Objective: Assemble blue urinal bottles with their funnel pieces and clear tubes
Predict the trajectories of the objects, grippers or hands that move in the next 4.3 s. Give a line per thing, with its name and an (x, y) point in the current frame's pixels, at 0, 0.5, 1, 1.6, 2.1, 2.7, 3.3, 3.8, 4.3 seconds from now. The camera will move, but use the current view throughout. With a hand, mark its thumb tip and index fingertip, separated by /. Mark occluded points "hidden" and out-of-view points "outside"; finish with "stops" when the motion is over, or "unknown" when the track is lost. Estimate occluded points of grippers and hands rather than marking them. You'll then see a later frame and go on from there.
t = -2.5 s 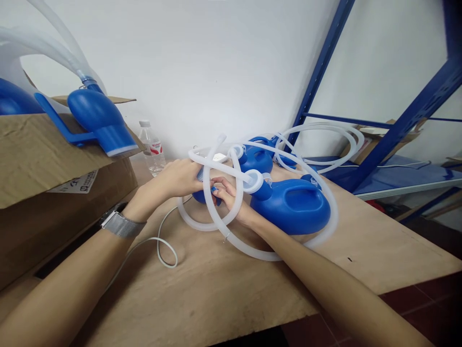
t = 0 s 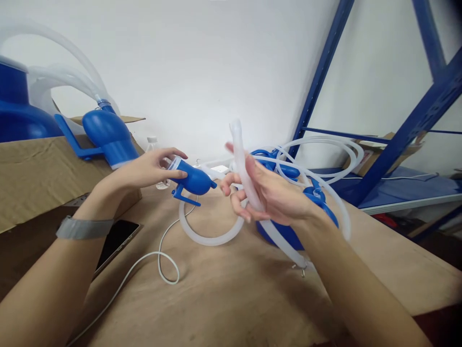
blue funnel piece with handle: (193, 180) (191, 162) (191, 161) (209, 173) (212, 171) (219, 176) (198, 170) (197, 169) (196, 163)
long clear corrugated tube: (266, 224) (288, 201) (287, 202) (273, 186) (275, 174) (277, 177) (294, 199) (300, 198) (292, 188)
left hand: (192, 173)/(188, 160) (179, 153)/(178, 137) (175, 153)/(177, 134) (203, 178)/(199, 154) (214, 191)/(198, 153) (228, 203)/(211, 159) (200, 186)/(192, 152) (201, 184)/(191, 150) (203, 176)/(190, 145)
right hand: (229, 165)/(217, 150) (247, 164)/(236, 158) (248, 174)/(237, 169) (263, 174)/(268, 190) (269, 174)/(283, 192) (268, 174)/(284, 197) (347, 216)/(347, 193) (358, 233)/(349, 226) (371, 225)/(366, 217)

